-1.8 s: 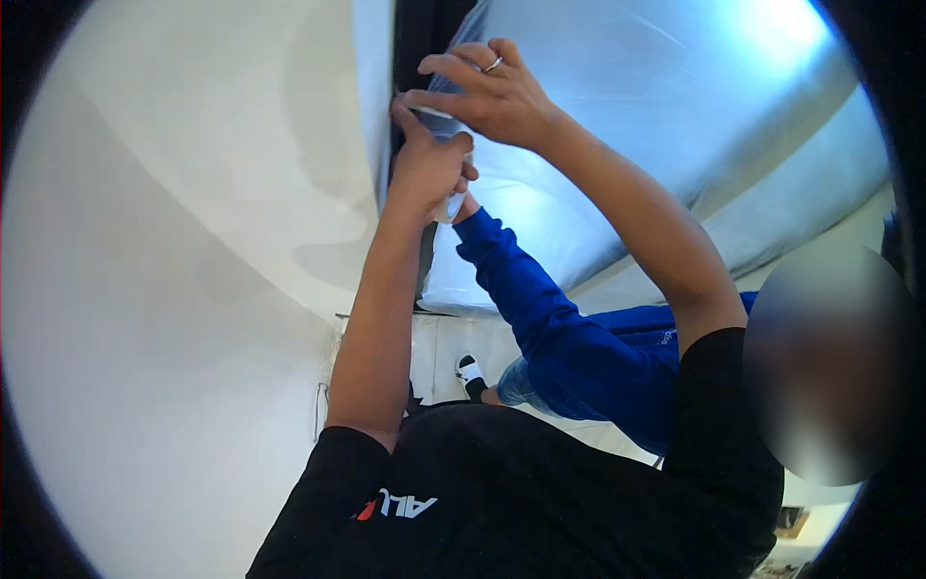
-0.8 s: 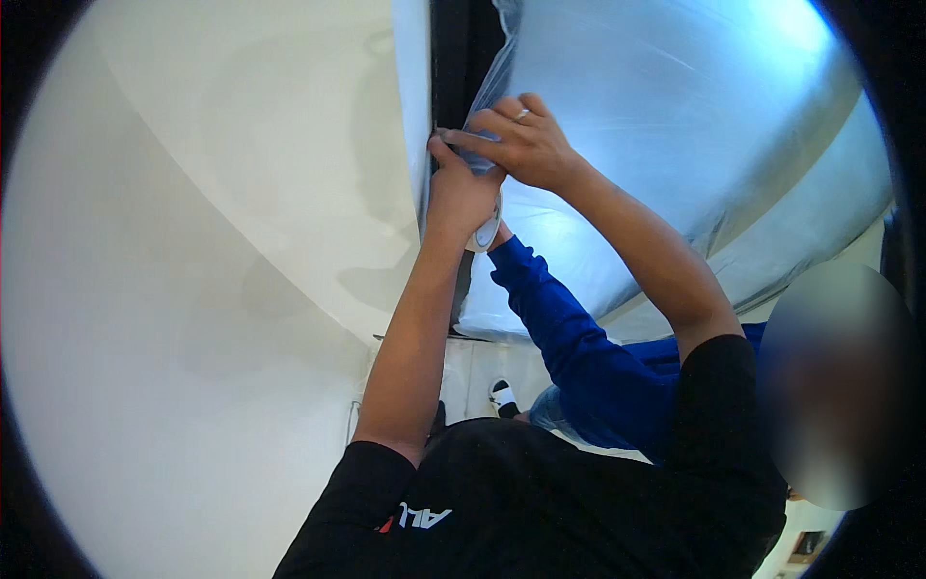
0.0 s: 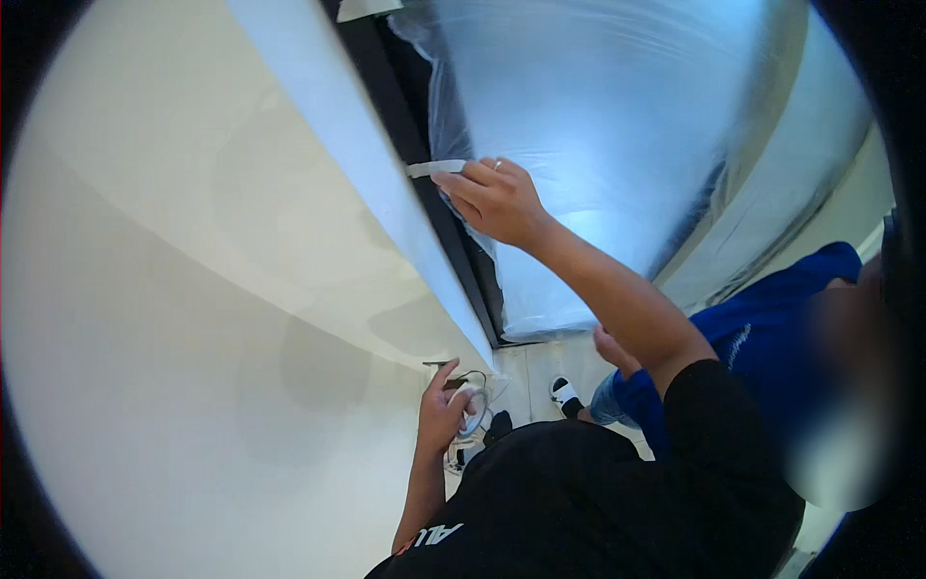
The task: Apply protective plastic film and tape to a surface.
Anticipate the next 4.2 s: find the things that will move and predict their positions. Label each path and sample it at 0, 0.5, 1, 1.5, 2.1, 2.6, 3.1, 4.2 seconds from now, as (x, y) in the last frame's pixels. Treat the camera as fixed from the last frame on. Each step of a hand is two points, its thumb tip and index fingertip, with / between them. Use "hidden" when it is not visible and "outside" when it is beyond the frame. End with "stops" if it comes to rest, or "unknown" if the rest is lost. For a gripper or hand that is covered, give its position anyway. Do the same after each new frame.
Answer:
masking tape roll: (469, 410) (446, 418) (488, 388) (526, 395) hidden hidden hidden (464, 398)
left hand: (471, 392)/(457, 360) (444, 399)/(434, 378) (497, 403)/(466, 353) (535, 412)/(515, 358) (523, 413)/(524, 419) (531, 428)/(524, 425) (532, 438)/(528, 434) (462, 397)/(459, 395)
right hand: (451, 193)/(437, 182) (449, 195)/(416, 164) (492, 396)/(486, 368) (533, 383)/(527, 365) (523, 401)/(523, 375) (536, 424)/(530, 416) (545, 431)/(537, 398) (501, 419)/(494, 411)

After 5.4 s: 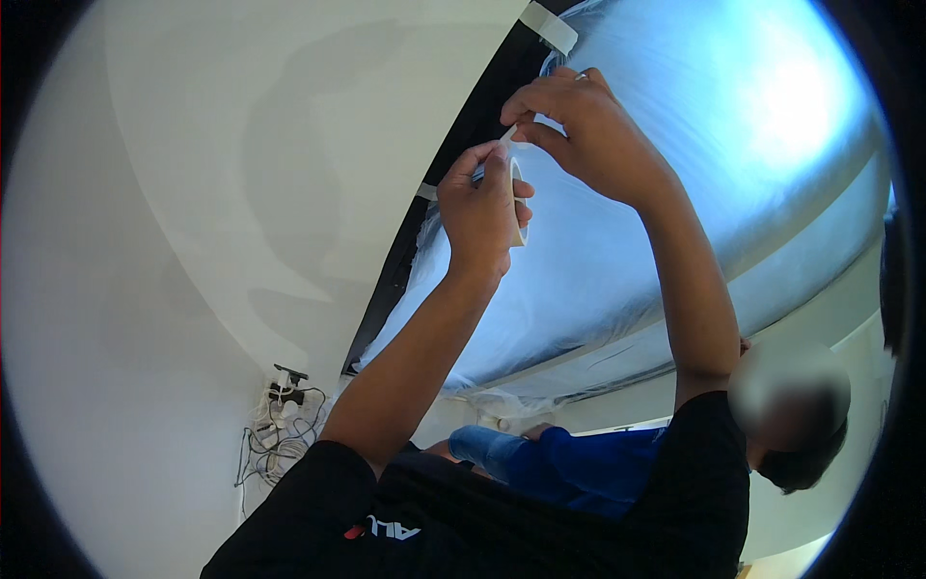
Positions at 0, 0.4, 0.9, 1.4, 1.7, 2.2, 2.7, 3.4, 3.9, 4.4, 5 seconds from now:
masking tape roll: (515, 203) (523, 192) (536, 167) (540, 160) (537, 162) hidden hidden (440, 357) (434, 381) (414, 384) (389, 412)
short masking tape strip: (508, 135) (508, 139) (524, 101) (545, 103) (541, 100) (563, 108) (548, 104) stops
left hand: (501, 147)/(509, 149) (505, 141)/(513, 139) (519, 122)/(521, 127) (556, 148)/(542, 121) (548, 158)/(527, 111) (540, 182)/(515, 114) (544, 232)/(517, 151) (458, 371)/(427, 313) (438, 402)/(429, 337) (414, 391)/(407, 350) (402, 402)/(403, 407)
right hand: (525, 128)/(516, 123) (522, 129)/(519, 130) (532, 102)/(531, 93) (546, 104)/(553, 105) (538, 102)/(548, 101) (544, 101)/(556, 91) (546, 103)/(545, 96) (509, 271)/(517, 246) (444, 371)/(445, 365) (434, 389)/(437, 369) (416, 402)/(415, 394)

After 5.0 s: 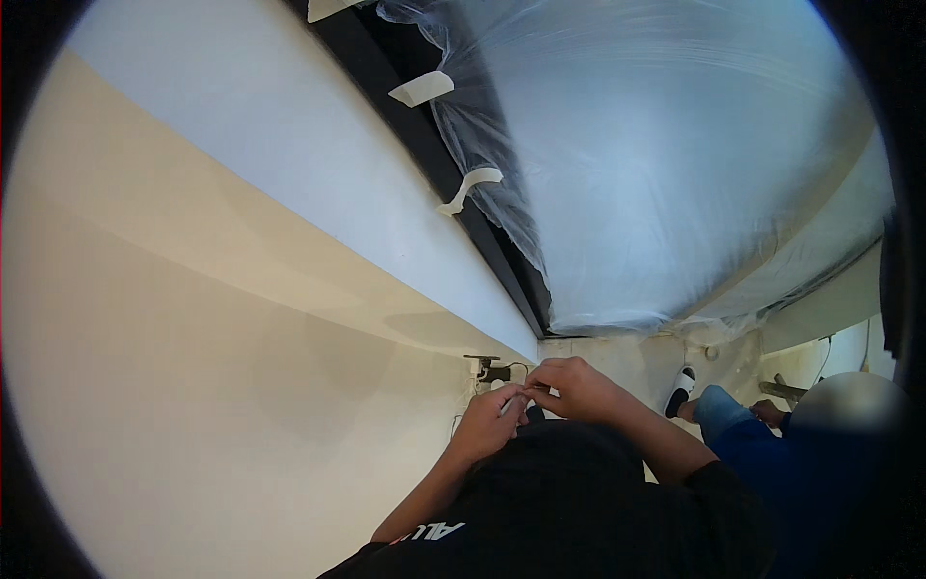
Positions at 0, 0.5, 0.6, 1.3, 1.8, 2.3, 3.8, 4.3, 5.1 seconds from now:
masking tape roll: (509, 408) (517, 415) (515, 416) (514, 404) (514, 393) (528, 324) (520, 332) (527, 337) (507, 351)
short masking tape strip: hidden (533, 398) (539, 392) (537, 342) (531, 255) (427, 180) hidden hidden (446, 161)
left hand: (524, 396)/(532, 398) (529, 402)/(531, 407) (526, 403)/(530, 408) (525, 402)/(527, 406) (507, 376)/(511, 341) (546, 317)/(537, 276) (536, 321)/(532, 303) (545, 330)/(544, 315) (513, 367)/(489, 320)
right hand: (530, 397)/(532, 388) (547, 392)/(547, 382) (550, 389)/(551, 371) (542, 403)/(544, 397) (540, 264)/(526, 251) (449, 172)/(415, 173) (480, 140)/(446, 153) (473, 156)/(426, 162) (483, 279)/(461, 258)

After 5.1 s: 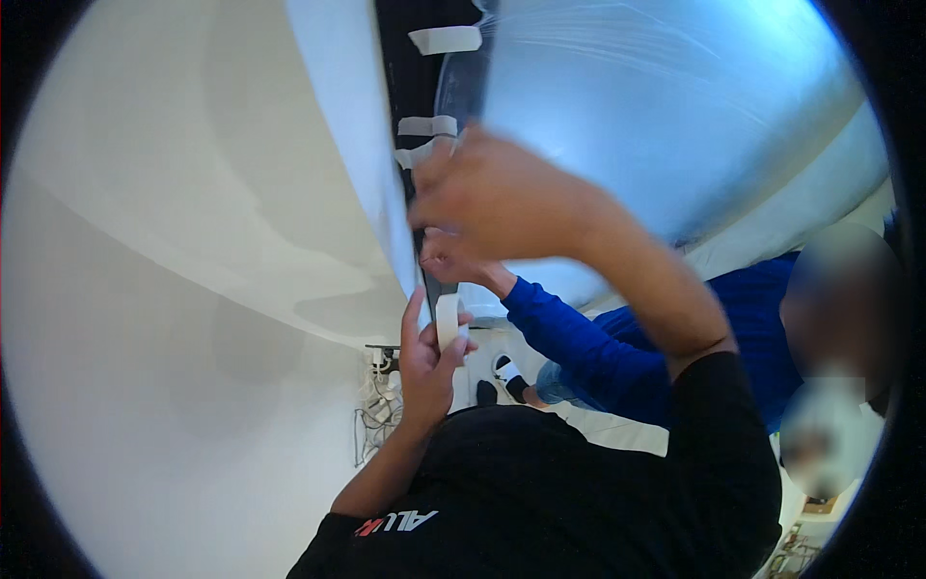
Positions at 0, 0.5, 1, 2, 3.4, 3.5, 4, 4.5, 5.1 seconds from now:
masking tape roll: (450, 323) (421, 389) (435, 409) hidden (427, 399) (426, 399) (414, 393) stops
short masking tape strip: hidden hidden (447, 394) hidden (421, 220) (422, 219) (417, 211) (436, 216) (427, 215)
left hand: (459, 337)/(427, 293) (428, 398)/(379, 352) (441, 401)/(443, 394) (425, 412)/(419, 411) (421, 385)/(430, 381) (420, 385)/(429, 381) (408, 376)/(418, 373) stops
right hand: (448, 243)/(425, 221) (424, 378)/(423, 371) (454, 387)/(457, 379) (435, 411)/(435, 405) (437, 232)/(440, 212) (437, 233)/(440, 214) (449, 232)/(457, 219) (433, 232)/(451, 238) (425, 217)/(447, 223)

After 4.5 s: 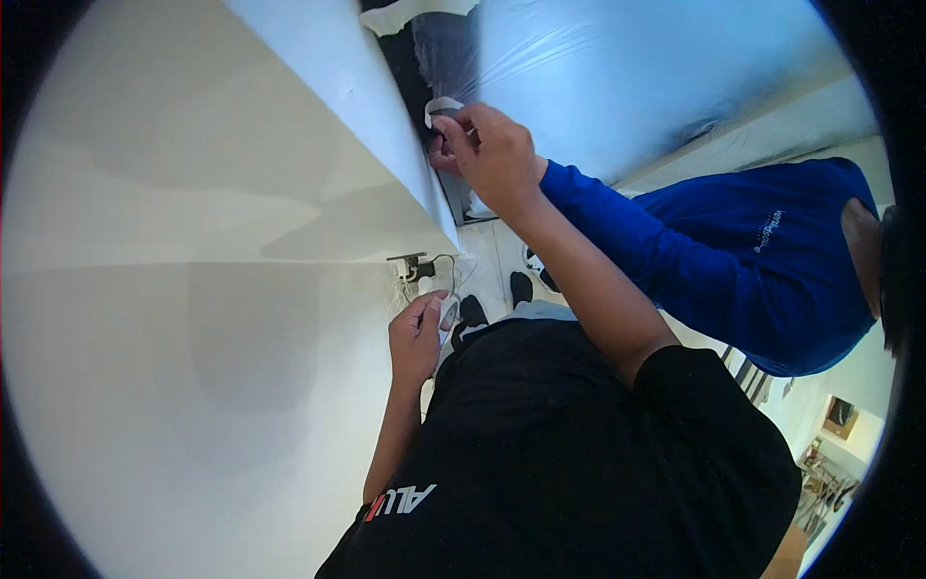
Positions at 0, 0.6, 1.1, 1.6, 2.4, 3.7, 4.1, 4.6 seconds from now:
masking tape roll: (447, 314) (445, 308) (445, 306) (444, 310) (444, 317) (559, 306) (540, 320) (535, 259)
short masking tape strip: (440, 107) (433, 104) (434, 106) (423, 104) (419, 107) (429, 111) stops
left hand: (434, 299)/(445, 293) (433, 295)/(444, 289) (436, 291)/(446, 286) (433, 293)/(442, 289) (434, 297)/(443, 294) (482, 184)/(428, 156) (447, 133)/(400, 126) (464, 190)/(440, 182)
right hand: (440, 126)/(462, 130) (426, 111)/(454, 114) (433, 122)/(455, 126) (427, 111)/(441, 116) (409, 111)/(432, 114) (561, 314)/(561, 313) (539, 327)/(541, 327) (535, 267)/(535, 265)

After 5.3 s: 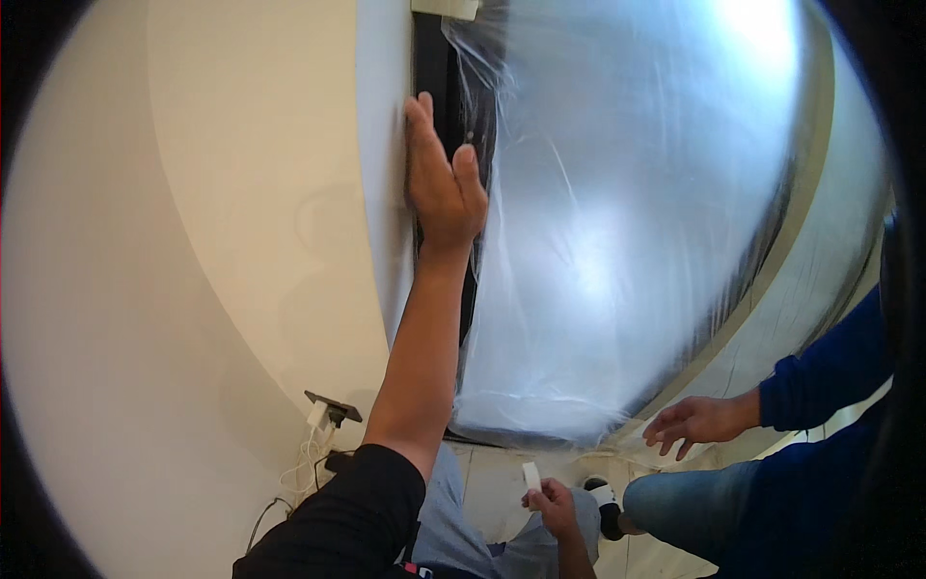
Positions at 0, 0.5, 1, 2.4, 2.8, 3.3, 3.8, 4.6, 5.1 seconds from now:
masking tape roll: (531, 482) (509, 424) (455, 444) (431, 532) (375, 507) (355, 457) (367, 471) (421, 481) (454, 486)
long masking tape strip: hidden hidden hidden (560, 504) (529, 493) (529, 468) (534, 475) (650, 424) (615, 404)
left hand: (483, 162)/(429, 118) (484, 430)/(496, 431) (461, 478)/(463, 465) (445, 544)/(448, 542) (404, 516)/(407, 521) (384, 462)/(382, 467) (386, 482)/(384, 481) (462, 493)/(456, 496) (451, 462)/(466, 464)
right hand: (534, 490)/(532, 490) (492, 448)/(499, 433) (467, 459)/(474, 414) (726, 397)/(722, 391) (720, 395)/(717, 392) (730, 411)/(726, 402) (755, 410)/(750, 408) (481, 488)/(483, 488) (542, 461)/(531, 448)

